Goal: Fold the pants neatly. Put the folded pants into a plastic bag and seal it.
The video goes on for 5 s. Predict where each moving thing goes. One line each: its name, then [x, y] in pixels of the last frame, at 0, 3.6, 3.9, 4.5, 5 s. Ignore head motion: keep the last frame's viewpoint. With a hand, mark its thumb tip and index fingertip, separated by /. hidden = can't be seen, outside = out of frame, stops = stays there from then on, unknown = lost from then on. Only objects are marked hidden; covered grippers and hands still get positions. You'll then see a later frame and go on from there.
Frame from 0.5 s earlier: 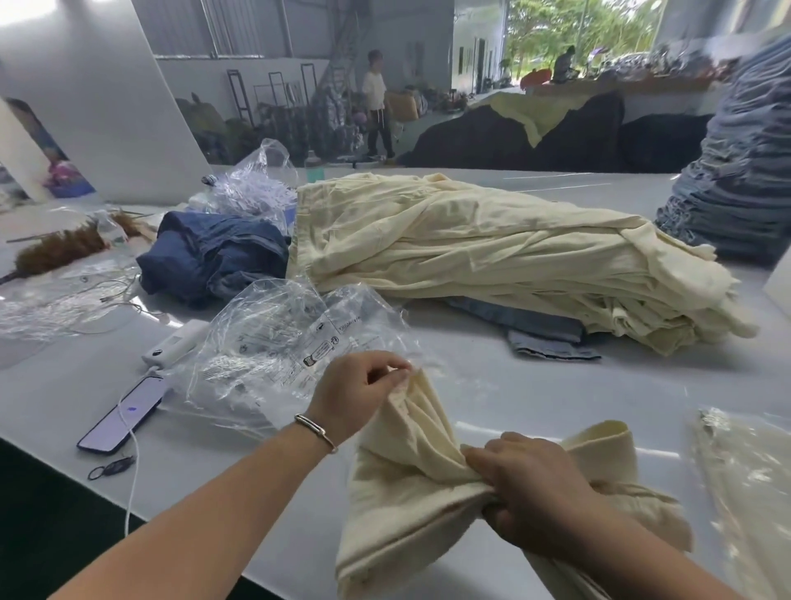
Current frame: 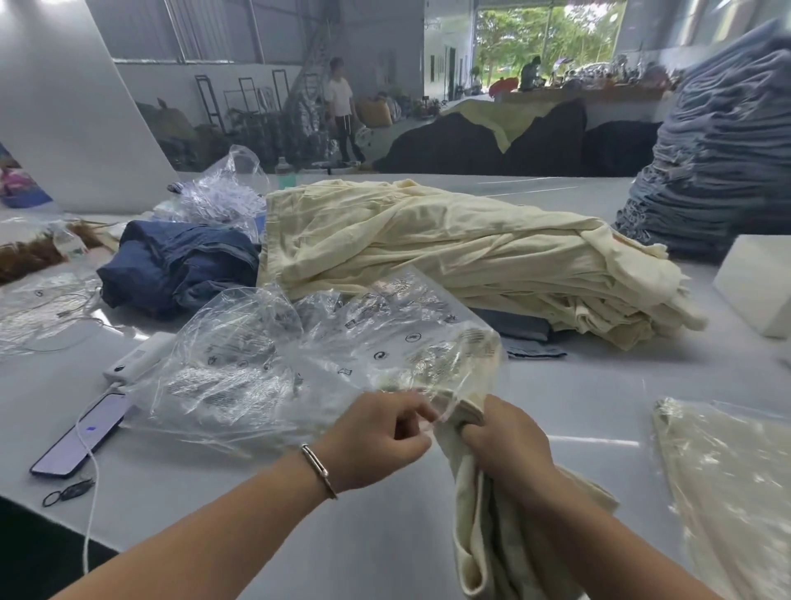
cream pants: [494, 476] [469, 433] [466, 431] [451, 431] [461, 442]
clear printed plastic bag: [402, 340] [469, 429] [467, 428] [451, 431] [456, 446]
left hand: [422, 435]/[432, 428] [362, 528]/[368, 514] [386, 552]/[405, 482] [378, 504]/[420, 501] [545, 599]/outside
right hand: [472, 424]/[474, 419] [471, 519]/[516, 481] [475, 542]/[477, 537] [553, 535]/[565, 549] [567, 583]/outside

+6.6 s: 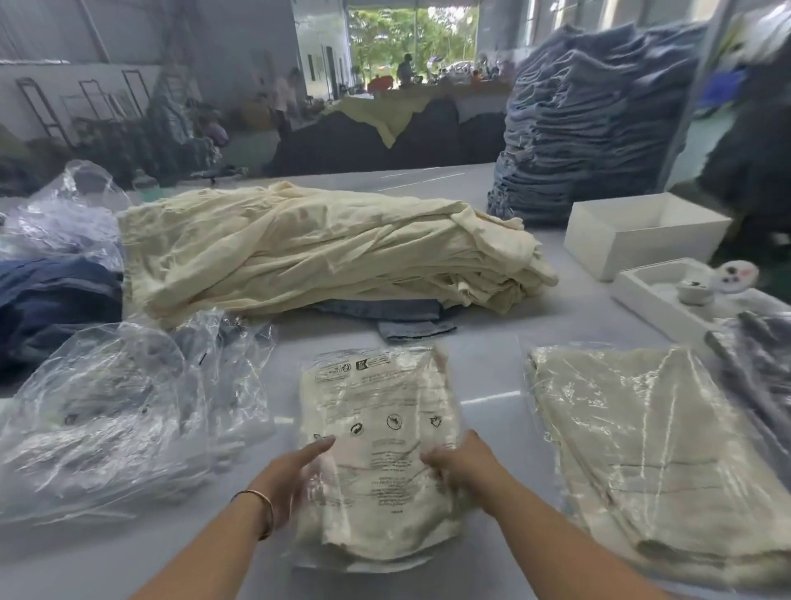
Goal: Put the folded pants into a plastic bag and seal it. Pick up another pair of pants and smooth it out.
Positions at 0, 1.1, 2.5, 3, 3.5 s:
cream pants: [377, 455] [678, 390] hidden hidden hidden
clear printed plastic bag: [377, 455] [643, 403] hidden hidden hidden
cream pants: [328, 233] [328, 233] [275, 184] [298, 157] [308, 380]
left hand: [337, 444]/[333, 446] [502, 422]/[501, 424] [233, 83]/[233, 88] [75, 67]/[72, 74] [208, 197]/[175, 204]
right hand: [421, 453]/[444, 443] [601, 423]/[597, 404] [308, 154]/[320, 127] unknown

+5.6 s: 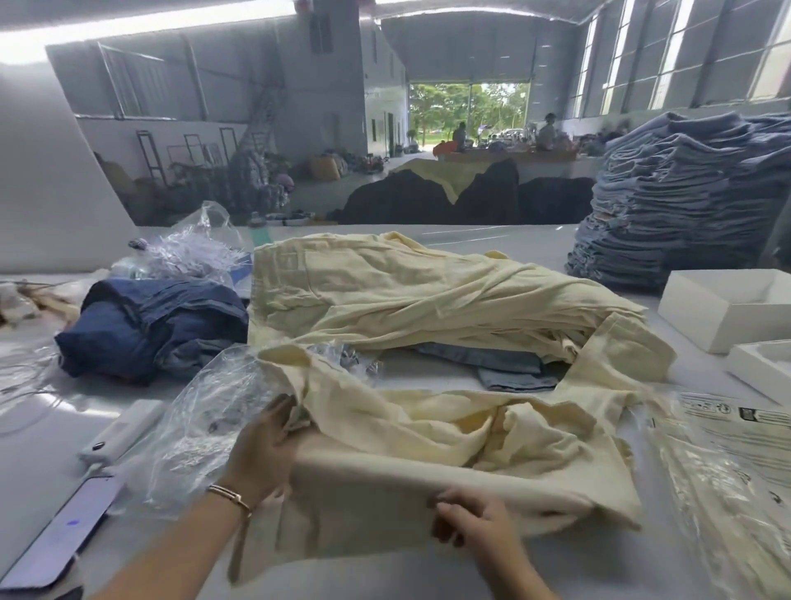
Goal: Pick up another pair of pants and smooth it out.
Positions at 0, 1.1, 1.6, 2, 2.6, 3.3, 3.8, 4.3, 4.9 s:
cream pants: [445, 458] [456, 450] [459, 448] [453, 437] [457, 445] [510, 456] [574, 474] [589, 463] [543, 493]
left hand: [310, 428]/[321, 410] [405, 527]/[399, 529] [622, 488]/[560, 415] [457, 386]/[472, 384] [457, 423]/[433, 428] [582, 432]/[538, 444] [579, 349]/[575, 362] [768, 463]/[730, 422] [746, 584]/[742, 562]
right hand: [434, 515]/[427, 514] [618, 330]/[623, 317] [578, 455]/[565, 451] [625, 453]/[632, 444] [655, 411]/[650, 389] outside outside outside unknown

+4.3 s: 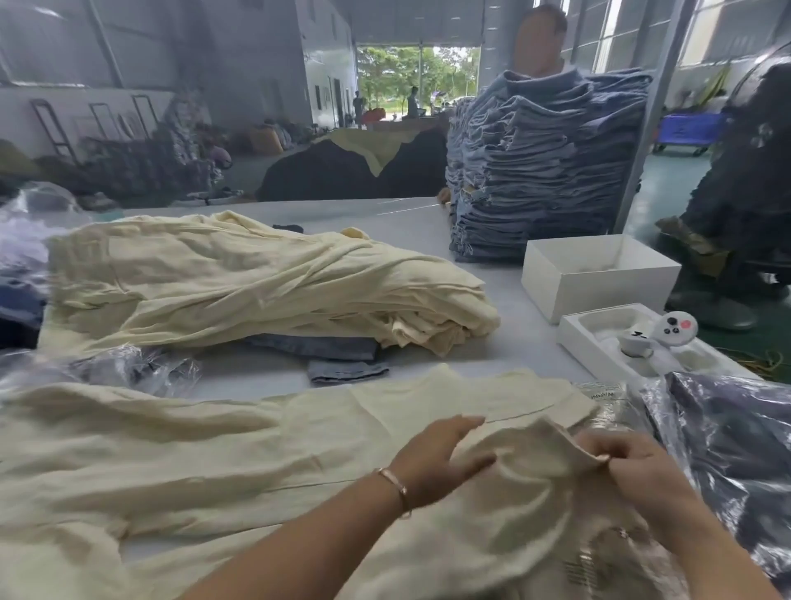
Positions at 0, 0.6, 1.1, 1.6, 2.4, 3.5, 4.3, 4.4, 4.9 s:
cream pants: [309, 476] [247, 519] [245, 522] [275, 518] [348, 514] [274, 516] [103, 489] [96, 480] outside
left hand: [492, 458]/[481, 412] [435, 598]/[445, 571] [346, 495]/[332, 517] [334, 469]/[314, 491] [312, 478]/[301, 472] [157, 574]/[146, 548] outside outside outside

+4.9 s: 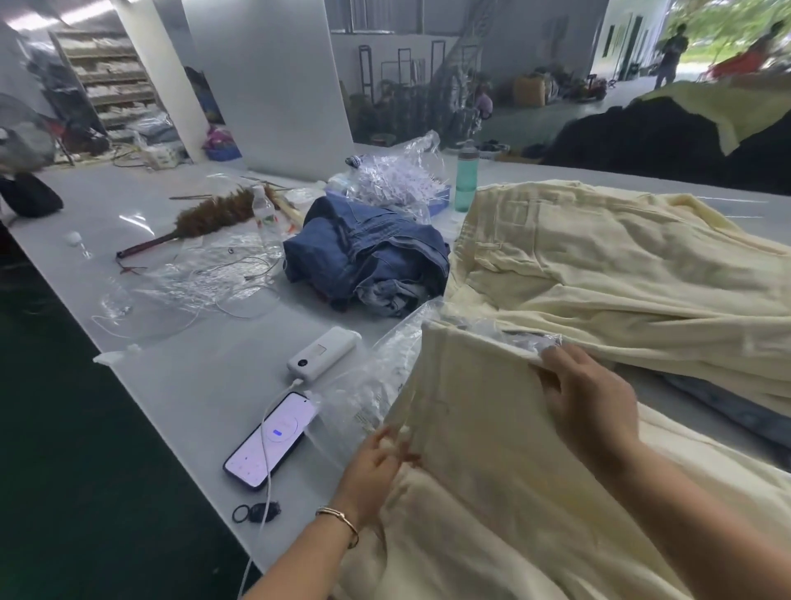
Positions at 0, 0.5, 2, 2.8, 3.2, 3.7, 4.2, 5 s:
cream pants: [531, 495] outside outside outside outside outside outside outside
left hand: [409, 437]/[410, 440] [355, 525]/[352, 525] [376, 451]/[370, 463] outside outside outside unknown
right hand: [548, 368]/[545, 362] outside/[477, 567] outside outside outside outside outside unknown

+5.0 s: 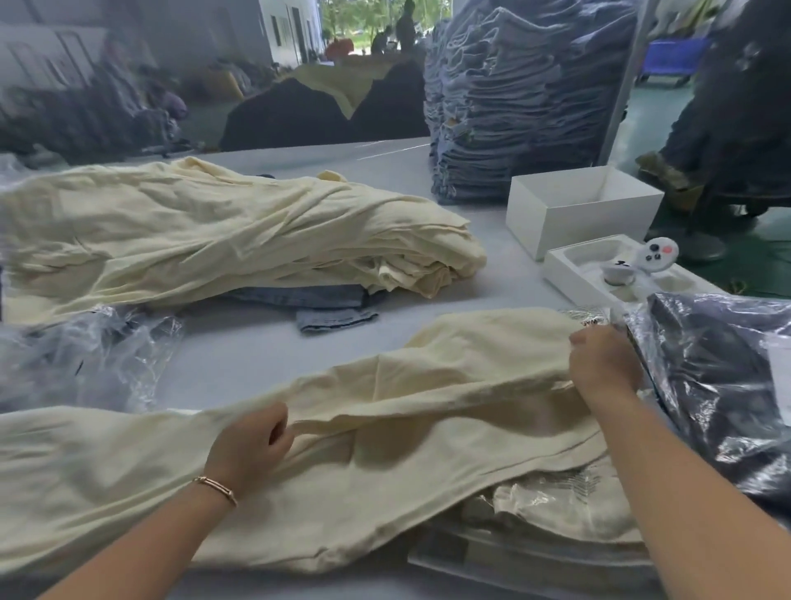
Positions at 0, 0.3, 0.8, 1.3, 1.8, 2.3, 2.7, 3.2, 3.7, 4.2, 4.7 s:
cream pants: [328, 452] [321, 461] [283, 470] [241, 483] [275, 488] [270, 479] [289, 472] [303, 425] [334, 426] [344, 416] [329, 424]
left hand: [290, 426]/[273, 436] [278, 470]/[276, 470] [201, 486]/[206, 480] [166, 594]/[193, 561] [186, 591]/[218, 545] [222, 500]/[209, 518] [208, 446]/[228, 413] [203, 383]/[185, 359] [300, 416]/[295, 380] [406, 485]/[391, 465] [391, 472]/[396, 467]
right hand: [590, 348]/[572, 337] [577, 380]/[570, 350] [601, 385]/[581, 356] [626, 442]/[620, 416] [615, 406]/[627, 398] [605, 432]/[640, 424] [571, 372]/[611, 370] [620, 337]/[625, 343] [640, 331]/[630, 321] [609, 344]/[652, 328] [645, 354]/[636, 348]

